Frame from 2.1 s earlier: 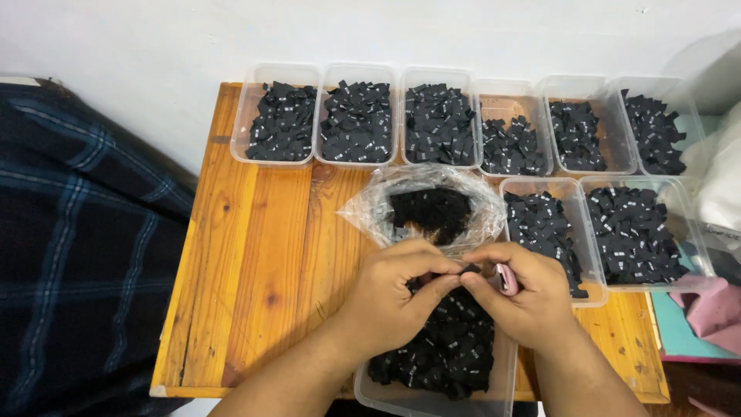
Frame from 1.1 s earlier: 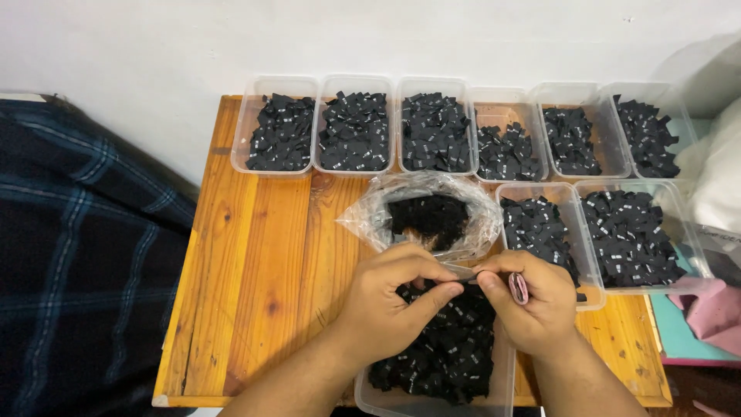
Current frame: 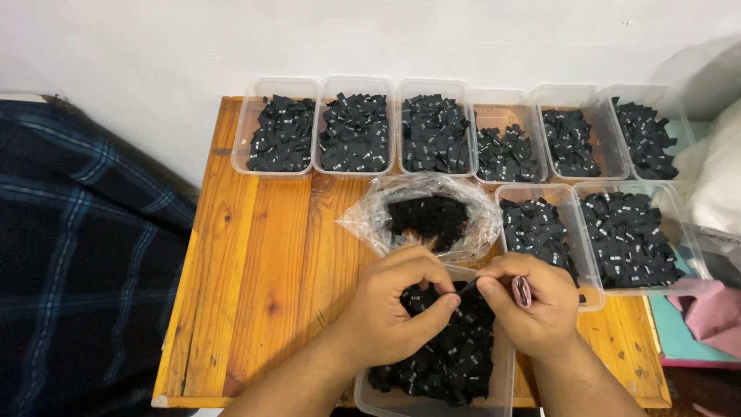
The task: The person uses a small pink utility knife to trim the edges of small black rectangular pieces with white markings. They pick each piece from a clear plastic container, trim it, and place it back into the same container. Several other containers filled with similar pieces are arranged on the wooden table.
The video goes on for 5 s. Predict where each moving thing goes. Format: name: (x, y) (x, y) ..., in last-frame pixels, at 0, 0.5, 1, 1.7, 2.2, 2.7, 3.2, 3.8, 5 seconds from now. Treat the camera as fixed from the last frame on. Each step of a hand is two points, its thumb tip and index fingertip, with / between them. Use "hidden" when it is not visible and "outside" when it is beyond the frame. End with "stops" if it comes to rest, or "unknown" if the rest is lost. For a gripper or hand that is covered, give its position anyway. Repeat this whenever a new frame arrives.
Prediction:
small pink thread snips: (522, 292) (516, 290) (502, 296) (499, 300) (493, 296) stops
right hand: (483, 279)/(483, 277) (479, 278)/(479, 270) (464, 289)/(459, 266) (466, 291)/(462, 286) (462, 290)/(456, 283) (462, 288)/(457, 283) (459, 286)/(457, 282) (458, 287)/(455, 282) (459, 285)/(461, 289)

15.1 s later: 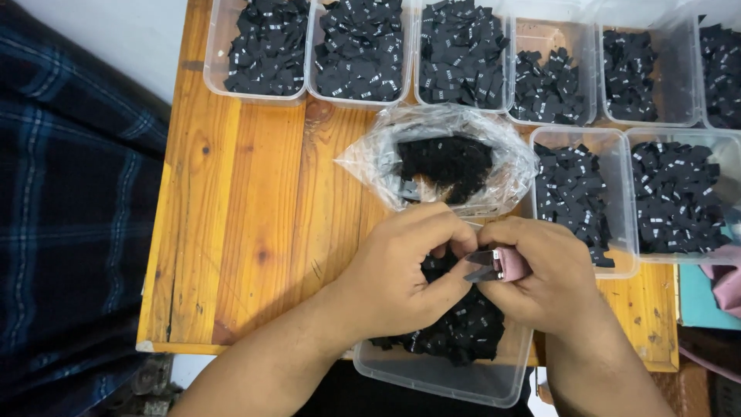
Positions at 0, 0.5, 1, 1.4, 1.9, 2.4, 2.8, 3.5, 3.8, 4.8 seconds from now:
small pink thread snips: (505, 264) (503, 265) (503, 264) (506, 264) (508, 266) (509, 267) (508, 267) (509, 267) (511, 268) (529, 270)
right hand: (468, 263)/(476, 246) (465, 263)/(477, 251) (468, 263)/(476, 244) (469, 260)/(479, 245) (471, 265)/(480, 249) (470, 266)/(480, 251) (472, 265)/(481, 251) (474, 262)/(480, 251) (476, 263)/(485, 253) (489, 257)/(499, 212)

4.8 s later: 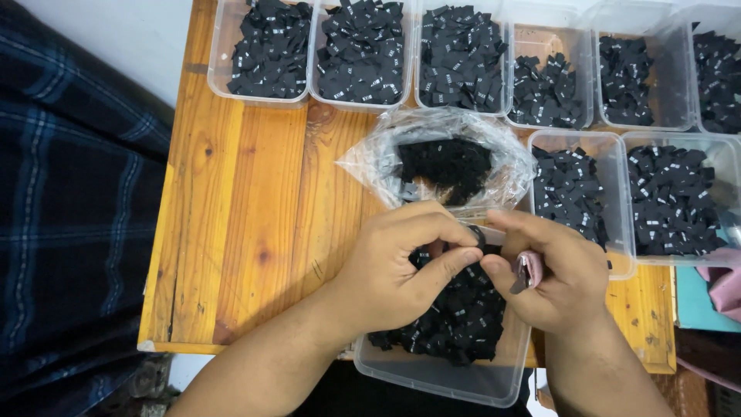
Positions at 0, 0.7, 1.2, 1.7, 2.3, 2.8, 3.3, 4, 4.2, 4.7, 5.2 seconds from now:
small black label piece: (478, 240) (489, 252) (492, 253) (491, 259) (488, 264) (486, 264) (485, 252) stops
left hand: (479, 251)/(478, 256) (480, 254)/(486, 258) (483, 261)/(485, 266) (485, 268)/(487, 269) (487, 266)/(486, 268) (488, 273)/(486, 268) (483, 258)/(482, 264) (476, 267)/(478, 276) (470, 268)/(478, 277) (479, 260)/(483, 254) (469, 256)/(482, 255)
right hand: (487, 257)/(497, 212) (485, 265)/(488, 237) (491, 261)/(496, 224) (495, 266)/(496, 239) (496, 262)/(495, 255) (490, 264)/(496, 256) (494, 254)/(496, 249) stops

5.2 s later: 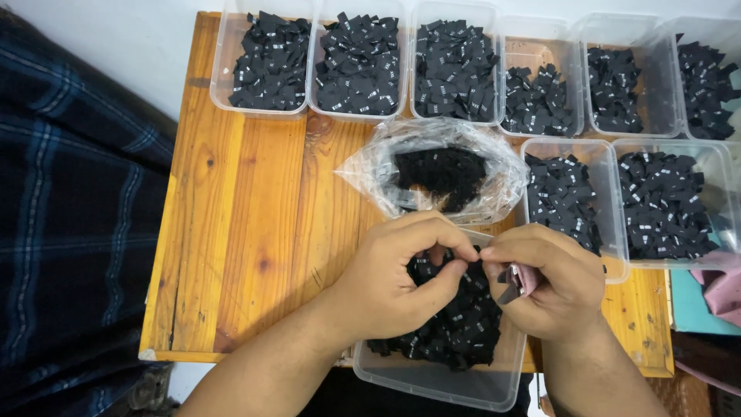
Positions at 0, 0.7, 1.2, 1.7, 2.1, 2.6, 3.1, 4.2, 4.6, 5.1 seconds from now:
small pink thread snips: (520, 280) (520, 277) (517, 276) (515, 273) (515, 273) (513, 274) (512, 272) (511, 271) (508, 268) (504, 265)
small black label piece: (478, 256) (480, 254) (475, 258) (480, 260) (479, 261) (479, 263) (480, 266) (479, 272) (477, 266) (476, 266)
left hand: (463, 261)/(475, 260) (463, 264)/(479, 268) (467, 259)/(476, 253) (474, 266)/(479, 269) (472, 264)/(479, 258) (473, 266)/(480, 266) stops
right hand: (489, 255)/(488, 253) (489, 253)/(487, 249) (484, 256)/(484, 251) (484, 252)/(485, 246) (484, 253)/(484, 246) (485, 253)/(485, 247) (484, 255)/(484, 246) (481, 258)/(482, 248) (471, 262)/(480, 250) (473, 258)/(478, 248)

